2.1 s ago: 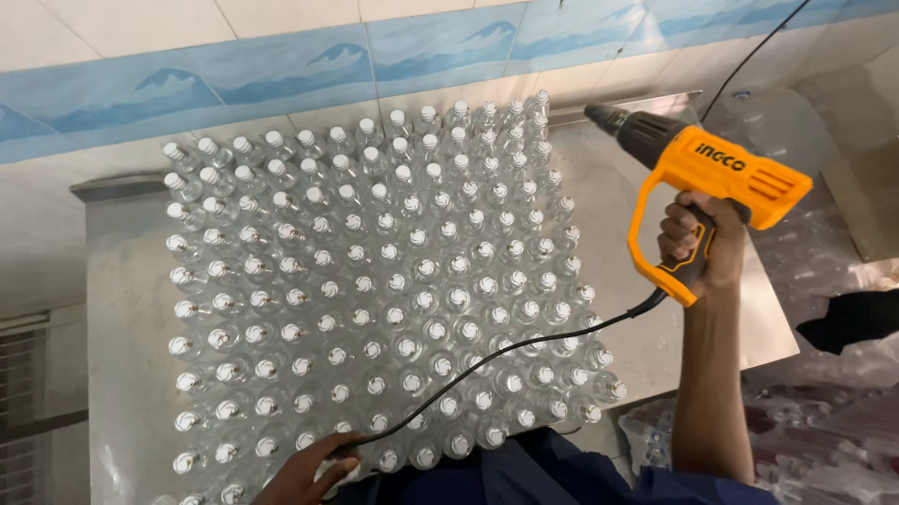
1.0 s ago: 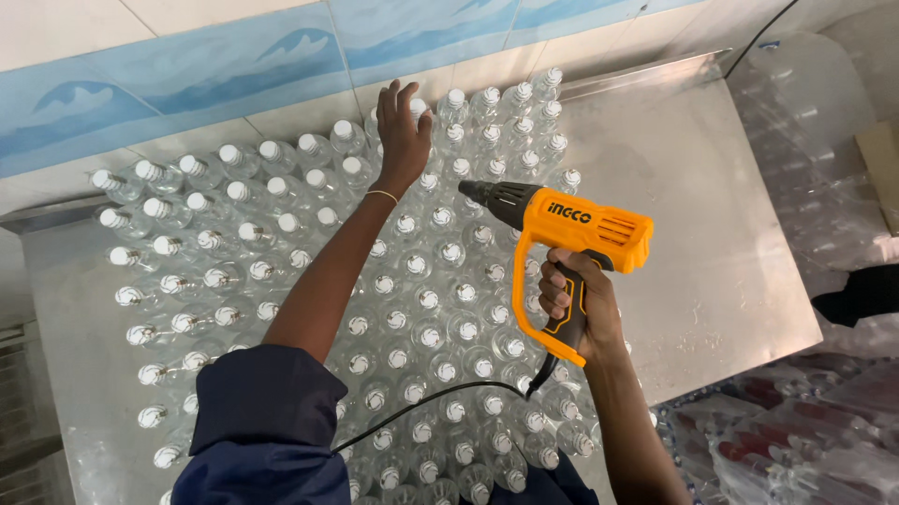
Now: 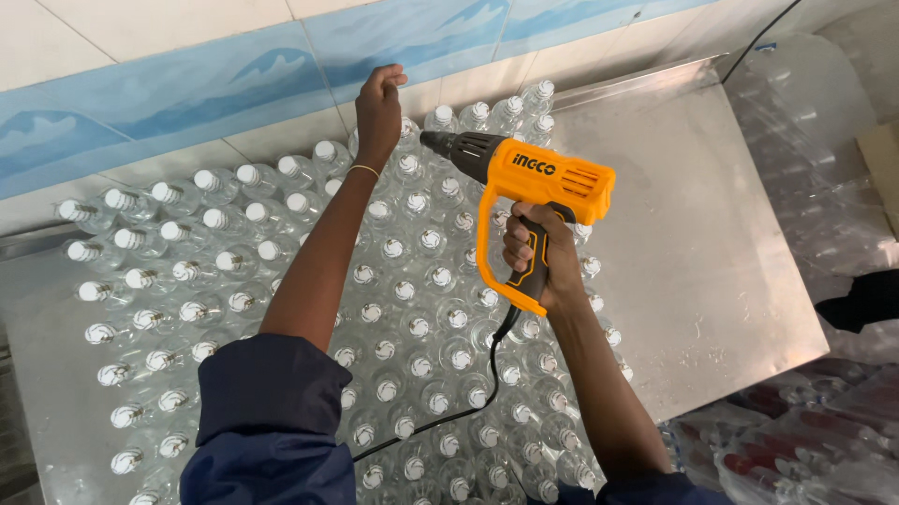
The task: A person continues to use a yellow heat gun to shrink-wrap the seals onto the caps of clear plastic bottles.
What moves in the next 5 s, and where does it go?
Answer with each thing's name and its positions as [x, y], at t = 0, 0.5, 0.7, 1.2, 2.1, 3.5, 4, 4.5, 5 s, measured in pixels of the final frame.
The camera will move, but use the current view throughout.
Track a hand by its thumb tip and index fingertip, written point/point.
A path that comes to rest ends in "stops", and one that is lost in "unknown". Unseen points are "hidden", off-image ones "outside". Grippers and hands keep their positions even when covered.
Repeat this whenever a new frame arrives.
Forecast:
yellow heat gun: [531, 178] [554, 179] [564, 183] [604, 230] [616, 257] [482, 228] [563, 252] [444, 193] [470, 233]
left hand: [389, 80]/[407, 65] [405, 79]/[422, 63] [425, 75]/[439, 61] [465, 38]/[456, 67] [423, 1]/outside [322, 50]/[340, 45] [402, 101]/[401, 74] [251, 73]/[275, 63] [333, 84]/[332, 65]
right hand: [525, 216]/[522, 223] [540, 212]/[541, 222] [551, 217]/[549, 227] [578, 269]/[577, 280] [592, 295]/[597, 313] [482, 268]/[484, 279] [545, 292]/[544, 313] [445, 234]/[446, 240] [475, 270]/[469, 276]

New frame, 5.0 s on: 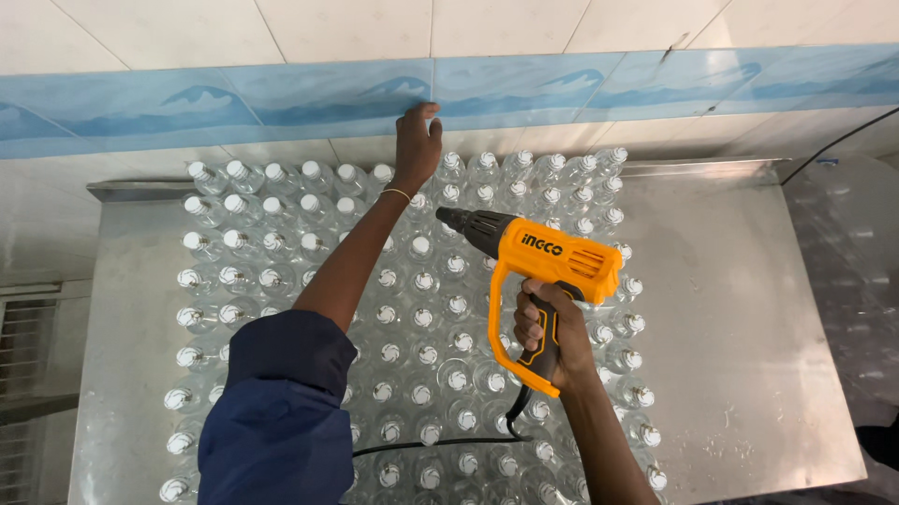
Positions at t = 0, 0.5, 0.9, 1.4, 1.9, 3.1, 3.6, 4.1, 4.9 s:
yellow heat gun: [539, 255] [600, 283] [491, 227] [493, 252] [537, 271] [530, 284] [802, 451] [662, 396] [540, 348]
left hand: [443, 110]/[447, 95] [430, 89]/[426, 66] [342, 120]/[349, 106] [387, 126]/[392, 108] [386, 132]/[377, 108] [343, 122]/[336, 96] [280, 325]/[306, 290] outside outside/[243, 504]
right hand: [537, 289]/[531, 294] [584, 320]/[578, 333] [487, 256]/[485, 264] [489, 288]/[487, 293] [523, 307]/[524, 316] [520, 328]/[525, 343] outside unknown

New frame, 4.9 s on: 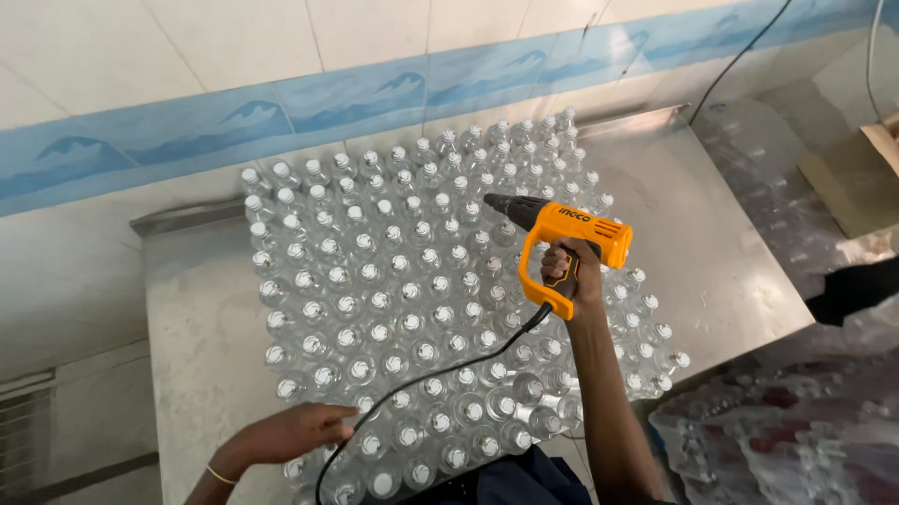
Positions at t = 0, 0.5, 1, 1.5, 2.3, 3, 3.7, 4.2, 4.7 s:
yellow heat gun: [567, 229] [570, 223] [595, 215] [634, 241] [570, 225] [534, 228] [593, 249] [507, 229] [543, 242]
left hand: [351, 435]/[365, 415] [436, 183]/[446, 176] [514, 130]/[526, 117] [539, 105]/[536, 84] [473, 125]/[462, 98] [362, 91]/[340, 74] [480, 144]/[476, 115] [325, 93]/[305, 93] [437, 146]/[423, 111]
right hand: [564, 251]/[566, 255] [561, 244]/[560, 247] [586, 236]/[582, 239] [614, 261]/[616, 272] [559, 250]/[559, 255] [528, 254]/[527, 257] [573, 278]/[576, 292] [504, 254]/[502, 259] [531, 267]/[531, 274]

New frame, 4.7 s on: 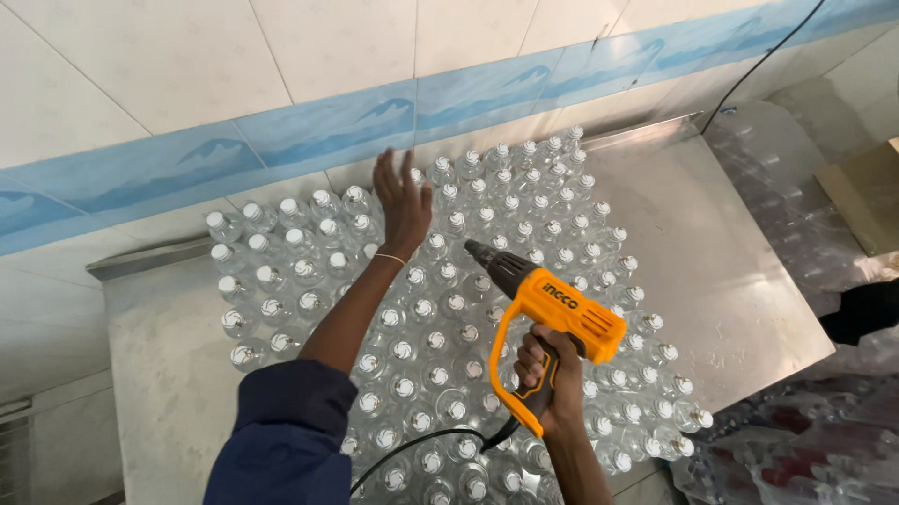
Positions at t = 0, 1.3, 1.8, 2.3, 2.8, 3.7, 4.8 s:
yellow heat gun: [555, 307] [442, 283] [495, 253] [405, 225] [446, 239] [383, 242] [379, 255]
left hand: [430, 185]/[413, 147] [294, 185]/[259, 162] [335, 195]/[317, 163] [212, 176]/[165, 154] [319, 151]/[330, 142] [258, 148]/[281, 160] [193, 160]/[228, 168]
right hand: [542, 337]/[542, 345] [447, 314]/[448, 320] [484, 285]/[484, 294] [406, 254]/[405, 259] [440, 273]/[446, 282] [382, 276]/[385, 282] [379, 288]/[388, 300]

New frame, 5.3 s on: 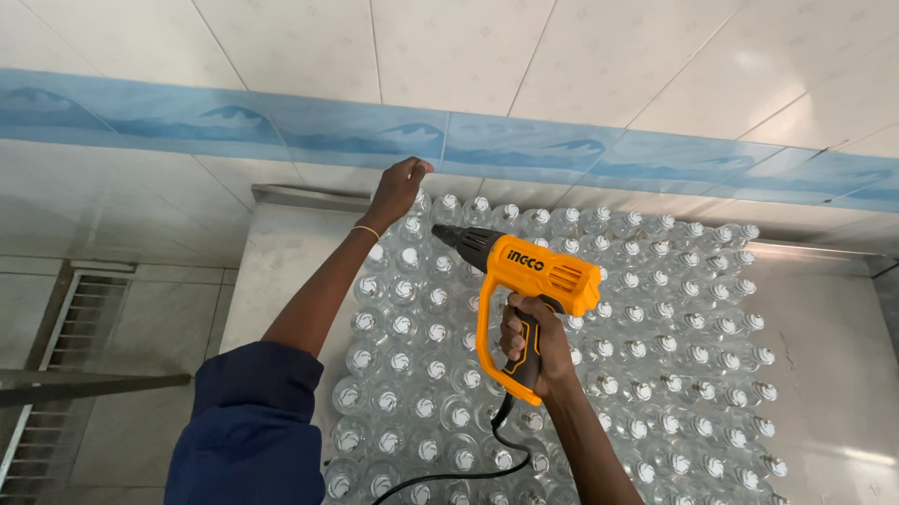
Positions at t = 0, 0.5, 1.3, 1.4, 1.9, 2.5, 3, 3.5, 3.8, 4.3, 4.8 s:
yellow heat gun: [525, 271] [569, 290] [499, 232] [508, 245] [492, 279] [527, 295] [527, 322] [567, 354] [570, 358] [630, 390] [491, 304]
left hand: [428, 163]/[441, 170] [462, 184]/[452, 196] [402, 146]/[412, 157] [410, 155]/[415, 165] [367, 161]/[380, 170] [389, 167]/[372, 155] [405, 197]/[399, 180] [424, 185]/[418, 163] [441, 201]/[430, 172] [466, 176]/[455, 146] [380, 197]/[358, 182]
right hand: [515, 304]/[520, 319] [543, 321]/[546, 337] [492, 268]/[496, 277] [502, 278]/[507, 290] [487, 315]/[493, 326] [514, 330]/[517, 344] [519, 357]/[519, 366] [555, 392]/[556, 400] [552, 394]/[553, 409] [606, 425]/[612, 441] [486, 342]/[490, 352]

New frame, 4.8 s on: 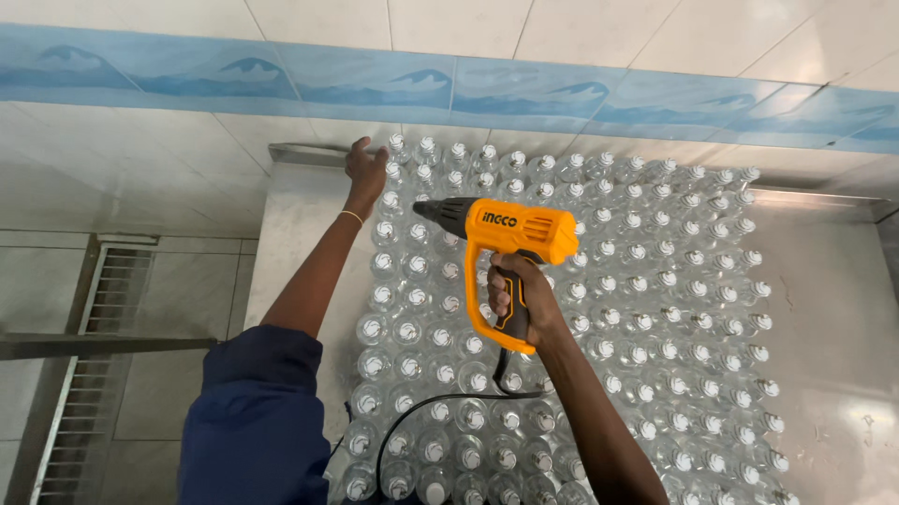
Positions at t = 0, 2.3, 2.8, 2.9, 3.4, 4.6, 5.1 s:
yellow heat gun: [501, 231] outside outside outside outside outside outside
left hand: [394, 142]/[371, 129] [453, 304]/[443, 257] [448, 413]/[402, 357] [444, 425]/[397, 375] [596, 413]/[538, 342] [881, 161]/[834, 135] [874, 153]/[859, 125]
right hand: [497, 266]/[501, 275] outside outside outside outside outside outside

